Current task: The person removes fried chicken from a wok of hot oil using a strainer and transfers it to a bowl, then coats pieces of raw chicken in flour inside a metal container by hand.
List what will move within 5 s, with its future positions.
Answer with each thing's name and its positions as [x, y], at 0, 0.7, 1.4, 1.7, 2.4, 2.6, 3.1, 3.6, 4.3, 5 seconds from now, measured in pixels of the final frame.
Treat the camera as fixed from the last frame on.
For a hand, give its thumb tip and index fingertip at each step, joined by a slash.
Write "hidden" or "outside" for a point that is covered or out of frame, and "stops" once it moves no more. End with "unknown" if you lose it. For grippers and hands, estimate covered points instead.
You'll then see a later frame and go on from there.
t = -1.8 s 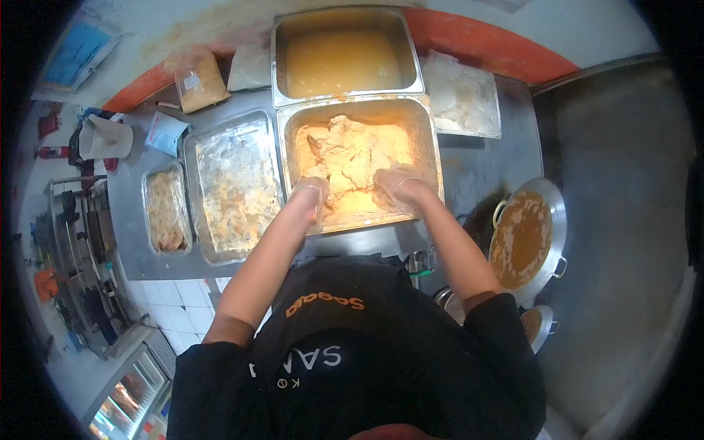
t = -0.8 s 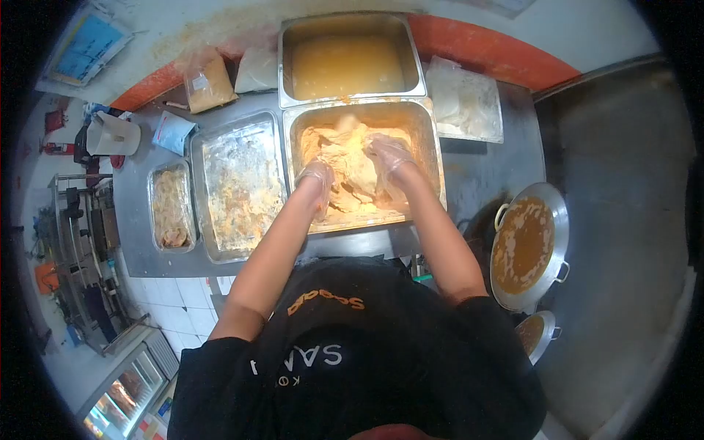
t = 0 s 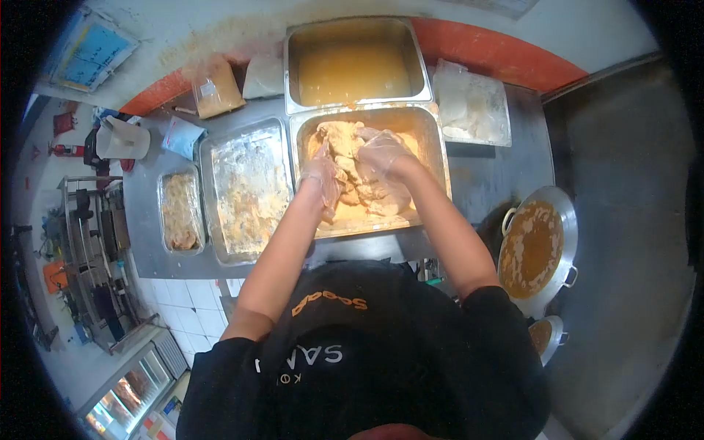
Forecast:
flour-coated raw chicken pieces: [350, 163] [358, 170] [348, 170] [360, 168] [352, 164] [359, 167] [364, 170] [366, 175] [357, 170] [363, 173]
left hand: [325, 150]/[338, 150] [343, 173]/[356, 167] [333, 167]/[351, 164] [328, 182]/[333, 188] [343, 187]/[338, 176] [332, 152]/[319, 151] [337, 148]/[343, 157] [356, 149]/[357, 151] [332, 151]/[344, 154] [343, 175]/[353, 176]
right hand: [359, 156]/[357, 138] [369, 179]/[371, 173] [360, 159]/[364, 150] [401, 166]/[408, 146] [374, 162]/[382, 145] [379, 130]/[380, 136] [392, 161]/[397, 147] [374, 176]/[381, 155] [374, 147]/[370, 147] [377, 175]/[394, 164]

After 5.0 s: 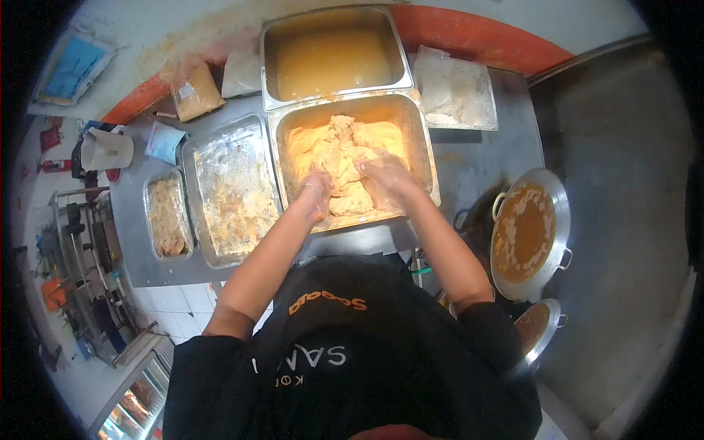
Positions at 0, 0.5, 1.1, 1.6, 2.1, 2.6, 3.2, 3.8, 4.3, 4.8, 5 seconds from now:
flour-coated raw chicken pieces: [347, 165] [343, 159] [341, 164] [339, 162] [336, 165] [332, 161] [342, 159] stops
left hand: [326, 168]/[337, 169] [317, 170]/[323, 171] [312, 179]/[320, 180] [317, 179]/[323, 177] [306, 148]/[329, 149] [314, 155]/[319, 156] [323, 148]/[322, 153] [314, 141]/[336, 146] [332, 164]/[335, 162] [327, 167]/[320, 157] [330, 156]/[333, 159]
right hand: [360, 166]/[377, 154] [365, 122]/[375, 117] [375, 167]/[388, 155] [378, 170]/[367, 153] [330, 130]/[347, 129] [340, 132]/[357, 124] [375, 176]/[369, 154] [354, 166]/[368, 139] [348, 133]/[357, 124] [384, 161]/[387, 147] [359, 163]/[365, 154]

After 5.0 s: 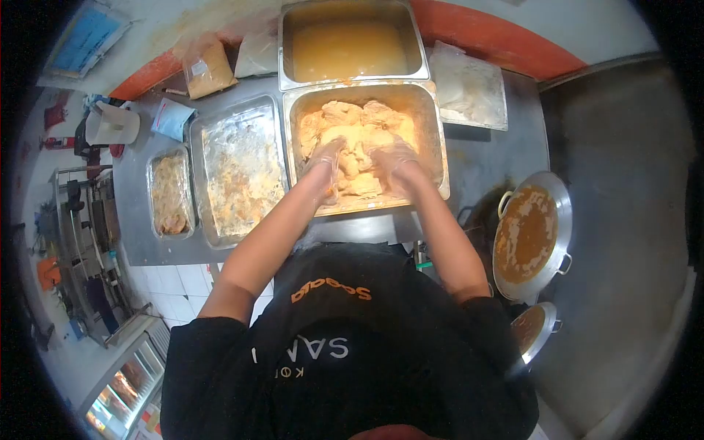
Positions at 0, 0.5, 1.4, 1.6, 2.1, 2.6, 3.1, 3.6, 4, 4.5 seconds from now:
left hand: [344, 140]/[345, 144] [340, 159]/[345, 154] [330, 126]/[350, 130] [331, 133]/[349, 131] [313, 131]/[333, 125] [329, 137]/[336, 138] [323, 135]/[337, 135] [320, 116]/[338, 114] [343, 144]/[350, 149] [333, 158]/[341, 157]
right hand: [372, 149]/[377, 141] [385, 149]/[380, 150] [354, 131]/[363, 130] [372, 150]/[370, 127] [329, 123]/[341, 118] [395, 133]/[408, 121] [377, 148]/[382, 126] [352, 124]/[359, 117] [384, 147]/[392, 147] [377, 130]/[389, 124]

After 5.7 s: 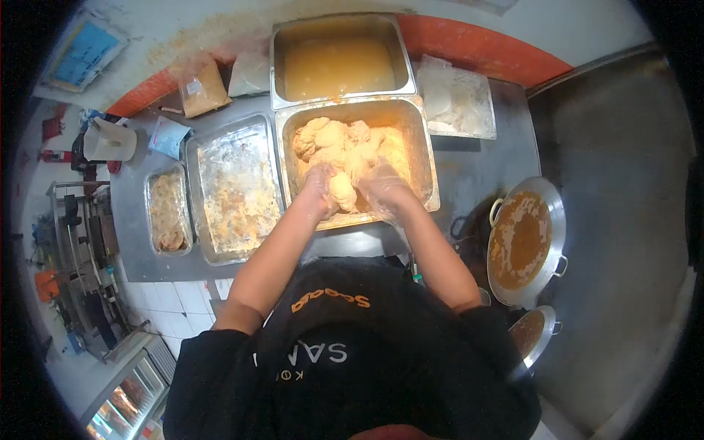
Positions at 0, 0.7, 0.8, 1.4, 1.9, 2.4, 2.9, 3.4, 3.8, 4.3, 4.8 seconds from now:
flour-coated raw chicken pieces: [341, 163] [343, 161] [343, 161] [342, 159] [345, 161] [340, 161] [338, 163] [353, 166] stops
left hand: [337, 168]/[346, 168] [324, 155]/[346, 151] [326, 162]/[346, 161] [319, 154]/[338, 150] [337, 165]/[341, 164] [317, 127]/[327, 132] [334, 127]/[320, 133] [342, 155]/[340, 141] [343, 145]/[332, 143] [353, 159]/[349, 156] [350, 156]/[348, 153]
right hand: [355, 180]/[359, 170] [360, 165]/[368, 143] [366, 155]/[370, 128] [356, 151]/[354, 117] [377, 150]/[380, 143] [351, 141]/[354, 131] [338, 144]/[345, 137] [388, 142]/[388, 130] [393, 146]/[395, 132] [360, 146]/[365, 142] [372, 148]/[370, 147]

